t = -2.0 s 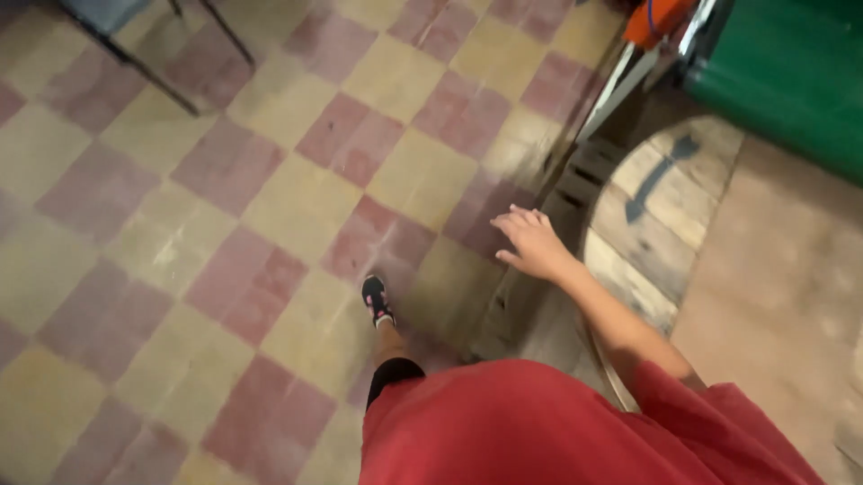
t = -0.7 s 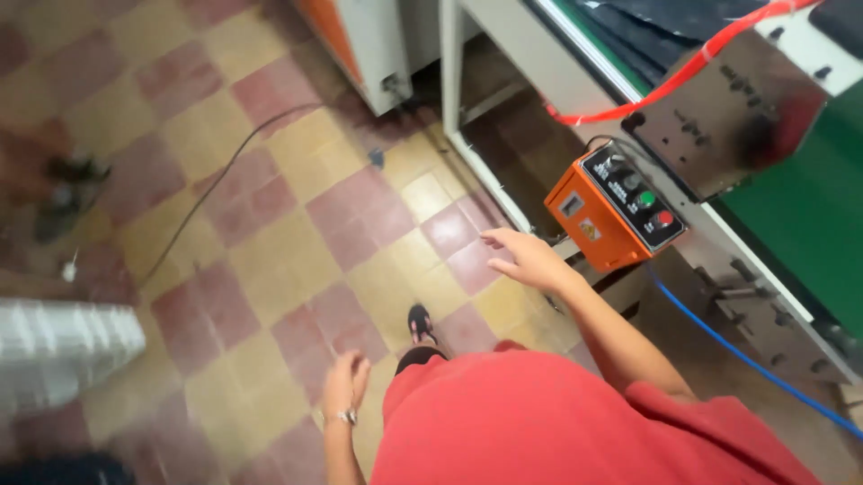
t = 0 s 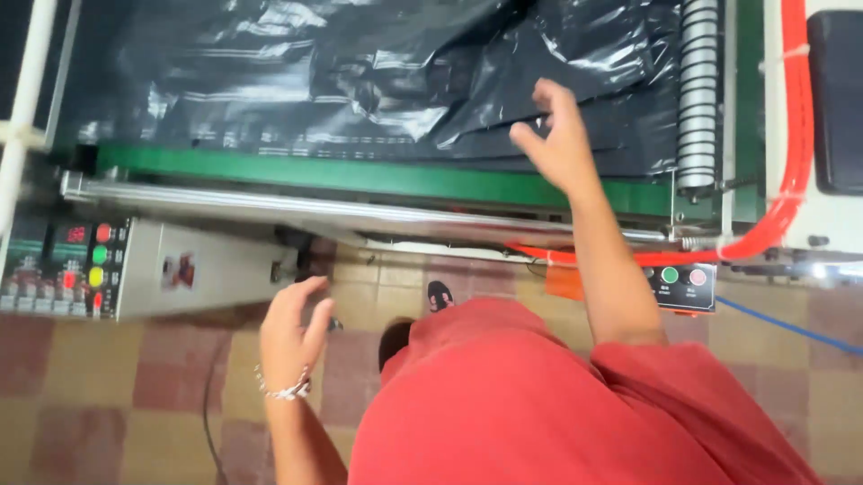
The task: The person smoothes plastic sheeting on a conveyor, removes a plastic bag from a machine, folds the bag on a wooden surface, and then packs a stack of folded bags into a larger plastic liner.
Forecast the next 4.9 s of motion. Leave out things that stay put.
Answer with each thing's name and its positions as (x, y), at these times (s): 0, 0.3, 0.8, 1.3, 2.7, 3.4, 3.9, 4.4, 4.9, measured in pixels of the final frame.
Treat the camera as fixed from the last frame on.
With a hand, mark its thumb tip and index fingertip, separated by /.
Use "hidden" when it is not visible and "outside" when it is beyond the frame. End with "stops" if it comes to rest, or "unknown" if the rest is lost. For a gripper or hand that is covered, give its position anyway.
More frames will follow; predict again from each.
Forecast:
black plastic sheet: (391, 78) (372, 42) (378, 26) (400, 16) (425, 24) (409, 23) (398, 27) outside (379, 24)
left hand: (327, 304)/(324, 283) (252, 155)/(255, 139) (329, 36)/(312, 33) outside outside outside outside outside (401, 42)/(390, 14)
right hand: (520, 130)/(534, 88) (594, 27)/(657, 3) (609, 104)/(645, 94) (496, 87)/(503, 78) (598, 91)/(586, 74) (606, 90)/(593, 63) (532, 94)/(547, 84) (494, 112)/(515, 106) (530, 57)/(544, 60)

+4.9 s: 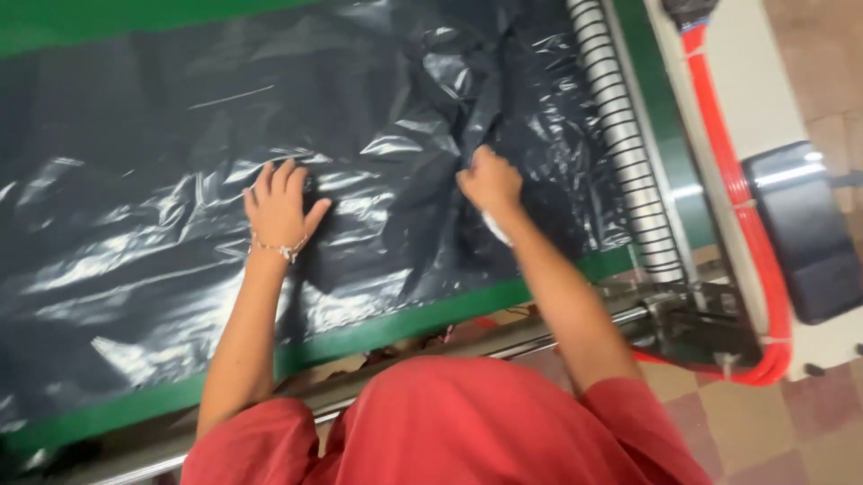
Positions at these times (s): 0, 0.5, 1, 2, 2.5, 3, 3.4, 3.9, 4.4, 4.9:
black plastic sheet: (297, 189) (289, 203) (303, 193) (272, 201) (274, 206) (280, 181) (302, 182) (283, 203) (334, 183) (300, 223)
left hand: (328, 202)/(305, 174) (290, 248)/(243, 209) (134, 241)/(79, 232) (101, 207)/(44, 200) (4, 305)/outside (160, 135)/(110, 102) (146, 129)/(84, 98) (151, 281)/(84, 259) (169, 308)/(113, 280) (219, 362)/(173, 336)
right hand: (463, 173)/(477, 170) (472, 104)/(474, 78) (479, 93)/(520, 68) (294, 143)/(281, 98) (418, 102)/(438, 67) (229, 181)/(205, 133) (478, 54)/(512, 33) (529, 215)/(570, 185) (641, 383)/(633, 401) (633, 336)/(644, 328)

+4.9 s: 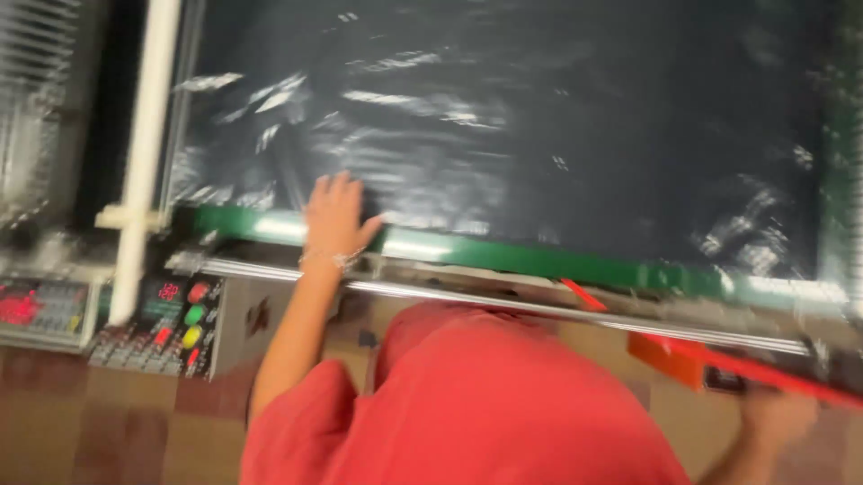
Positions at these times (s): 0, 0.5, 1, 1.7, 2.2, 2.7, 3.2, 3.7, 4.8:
black plastic sheet: (499, 128) (495, 123) (477, 95) (479, 115) (493, 114) (495, 125) (493, 110) (490, 113) (508, 95)
left hand: (379, 223)/(357, 184) (311, 94)/(291, 81) (608, 214)/(612, 162) (605, 231)/(609, 179) (568, 189)/(557, 142) (298, 110)/(281, 80) (350, 52)/(320, 28) (584, 181)/(583, 124) (279, 51)/(263, 37)
right hand: (749, 378)/(763, 377) (651, 350)/(637, 333) (633, 211)/(631, 189) (659, 154)/(686, 126) (665, 143)/(706, 111) (634, 230)/(652, 198) (667, 245)/(679, 209) (621, 172)/(644, 128) (595, 238)/(595, 215)

